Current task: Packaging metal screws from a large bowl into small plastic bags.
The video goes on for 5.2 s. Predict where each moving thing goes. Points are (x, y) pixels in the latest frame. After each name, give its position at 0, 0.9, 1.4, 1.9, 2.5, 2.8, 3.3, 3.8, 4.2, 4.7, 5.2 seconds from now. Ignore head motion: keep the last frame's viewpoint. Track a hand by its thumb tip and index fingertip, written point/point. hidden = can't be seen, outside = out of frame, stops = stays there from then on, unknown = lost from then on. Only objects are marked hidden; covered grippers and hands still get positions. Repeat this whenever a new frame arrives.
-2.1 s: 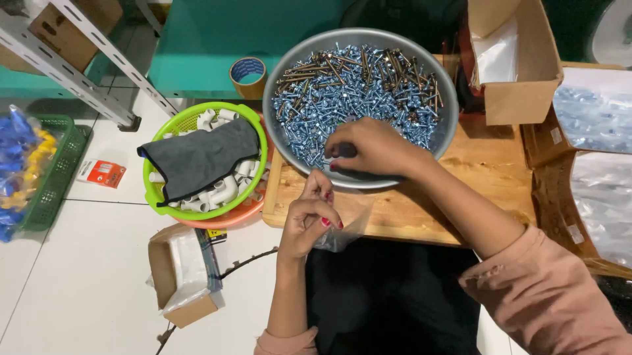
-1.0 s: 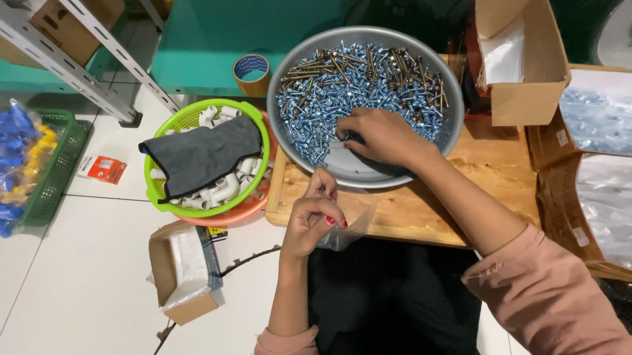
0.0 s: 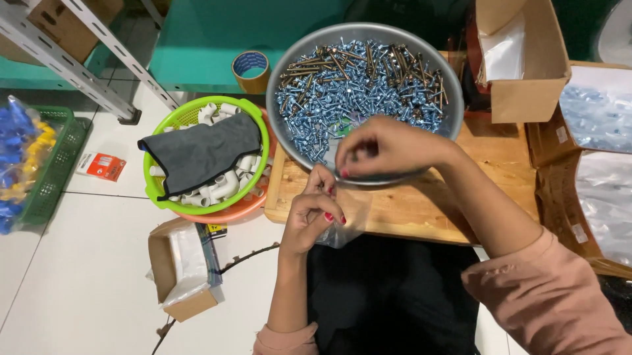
blue metal screw: hidden (326, 131) (347, 208) hidden hidden hidden hidden hidden hidden hidden hidden
right hand: (345, 178)/(335, 175) (331, 137)/(325, 128) (344, 194)/(337, 187) (345, 152)/(341, 144) (329, 146)/(315, 139) (344, 150)/(339, 144) (348, 210)/(340, 201) (338, 166)/(331, 160) (345, 166)/(342, 155) (354, 143)/(348, 129) (363, 160)/(355, 157)

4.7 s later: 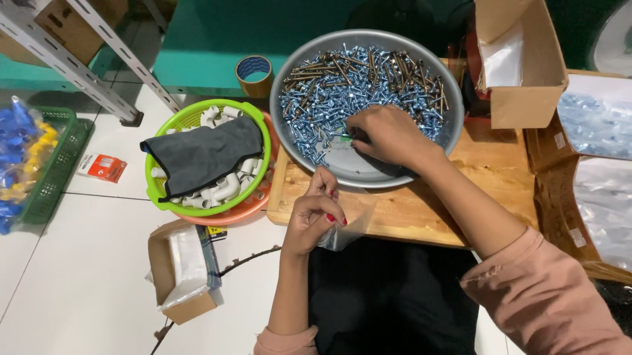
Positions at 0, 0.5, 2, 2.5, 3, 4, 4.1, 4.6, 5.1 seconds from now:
clear plastic bag of blue screws: (345, 228) (345, 227) (346, 227) (346, 226) (345, 227) (345, 227) (344, 226) (344, 230) (415, 217)
left hand: (337, 216)/(344, 223) (336, 215)/(344, 224) (338, 216)/(345, 226) (336, 216)/(343, 225) (337, 217)/(344, 225) (337, 216)/(345, 225) (337, 216)/(345, 225) (338, 213)/(342, 222) (394, 289)/(409, 224)
right hand: (357, 145)/(350, 132) (366, 162)/(358, 159) (344, 142)/(339, 133) (342, 165)/(342, 157) (337, 150)/(328, 139) (335, 154)/(332, 151) (344, 158)/(329, 141) (367, 245)/(368, 224) (488, 215)/(471, 213)

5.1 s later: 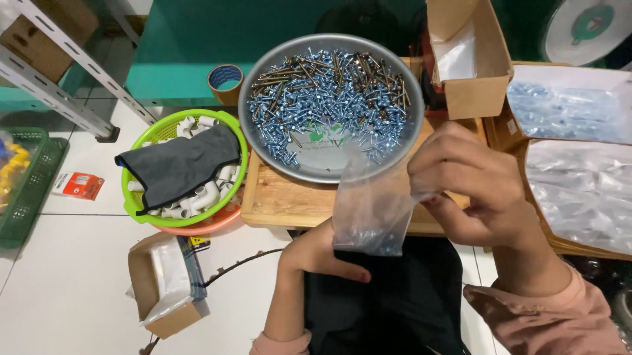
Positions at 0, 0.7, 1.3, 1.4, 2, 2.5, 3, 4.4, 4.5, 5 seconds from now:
clear plastic bag of blue screws: (373, 205) (407, 166) (440, 171) (440, 172) (436, 174) (430, 188) (434, 184) (428, 189) (428, 190) (430, 195)
left hand: (364, 278)/(376, 215) (416, 193)/(418, 197) (434, 212)/(429, 165) (440, 218)/(448, 190) (429, 235)/(424, 192) (405, 240)/(420, 208) (418, 225)/(415, 220) (413, 233)/(415, 207) (414, 234)/(413, 208) (415, 232)/(415, 215)
right hand: (420, 191)/(412, 193) (446, 184)/(440, 191) (448, 193)/(448, 191) (450, 192)/(449, 188) (420, 242)/(431, 196) (433, 237)/(433, 217) (451, 223)/(445, 220) (429, 225)/(440, 209) (428, 231)/(436, 207) (446, 230)/(438, 217)

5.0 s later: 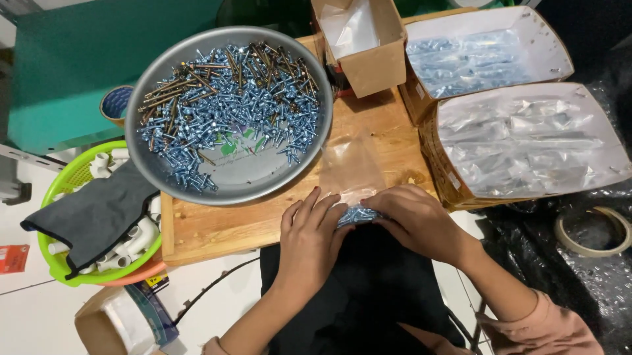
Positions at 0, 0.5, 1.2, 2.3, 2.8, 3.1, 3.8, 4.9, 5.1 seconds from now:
clear plastic bag of blue screws: (354, 184) (349, 188) (341, 192) (350, 198) (352, 202) (352, 204) (363, 211) (351, 216) (347, 216)
left hand: (349, 225)/(344, 208) (339, 214)/(337, 209) (344, 227)/(336, 205) (327, 191)/(330, 190) (323, 193)/(326, 188) (317, 191)/(327, 180) (362, 233)/(357, 215) (342, 239)/(337, 213) (343, 224)/(327, 195)
right hand: (376, 217)/(364, 207) (366, 202)/(368, 210) (357, 228)/(357, 199) (370, 199)/(370, 208) (375, 199)/(375, 210) (373, 198)/(376, 210) (371, 203)/(367, 209) (369, 221)/(362, 212) (367, 214)/(365, 210)

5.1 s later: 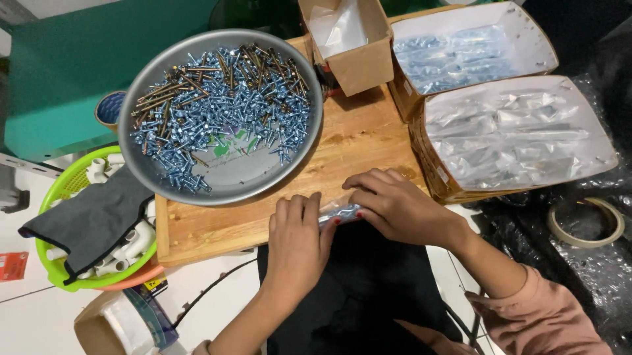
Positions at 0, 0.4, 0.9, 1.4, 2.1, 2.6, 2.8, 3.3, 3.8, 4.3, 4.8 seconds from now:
clear plastic bag of blue screws: (339, 213) (340, 208) (429, 195) (447, 55) (432, 58) (456, 59) hidden hidden hidden hidden hidden
clear plastic bag: hidden hidden hidden hidden hidden hidden hidden (333, 22) (337, 10) (378, 96) (308, 223)
left hand: (335, 220)/(319, 193) (329, 214)/(325, 209) (412, 203)/(421, 190) (406, 60)/(419, 63) (395, 64)/(407, 70) (425, 61)/(426, 57) (358, 20)/(344, 15) (311, 57)/(314, 53) (307, 43)/(299, 23) (293, 172)/(305, 131) (211, 273)/(227, 277)
right hand: (358, 210)/(357, 207) (347, 208)/(346, 194) (450, 217)/(443, 186) (454, 54)/(453, 54) (443, 58)/(445, 66) (457, 21)/(449, 24) (386, 1)/(368, 11) (336, 50)/(313, 53) (335, 1)/(335, 8) (398, 75)/(398, 98) (424, 131)/(298, 178)

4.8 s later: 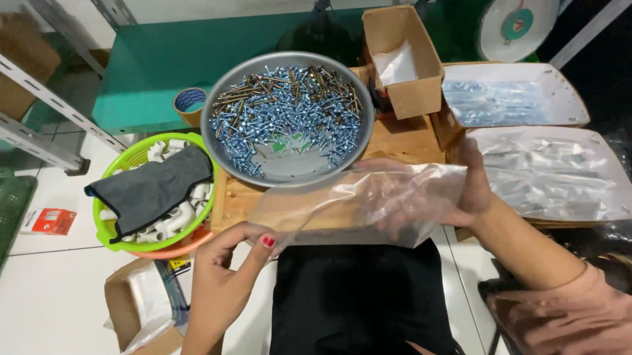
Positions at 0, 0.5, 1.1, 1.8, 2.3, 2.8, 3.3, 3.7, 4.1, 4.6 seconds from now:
clear plastic bag: (360, 205) (301, 205) (341, 271) (316, 266) (311, 244) (332, 234) (333, 233) (332, 230) (327, 231) (327, 233)
left hand: (271, 234)/(280, 242) (241, 250)/(236, 267) (292, 254)/(293, 210) (308, 227)/(307, 233) (312, 221)/(316, 229) (324, 235)/(327, 243) (327, 233)/(330, 240) (324, 231)/(328, 238) stops
right hand: (473, 140)/(355, 170) (375, 188)/(368, 189) (342, 241)/(334, 243) (332, 222)/(318, 220) (336, 233)/(337, 243) (332, 149)/(330, 133) (327, 165)/(321, 157) (320, 161)/(313, 156) (322, 189)/(308, 186) (318, 172)/(314, 171)

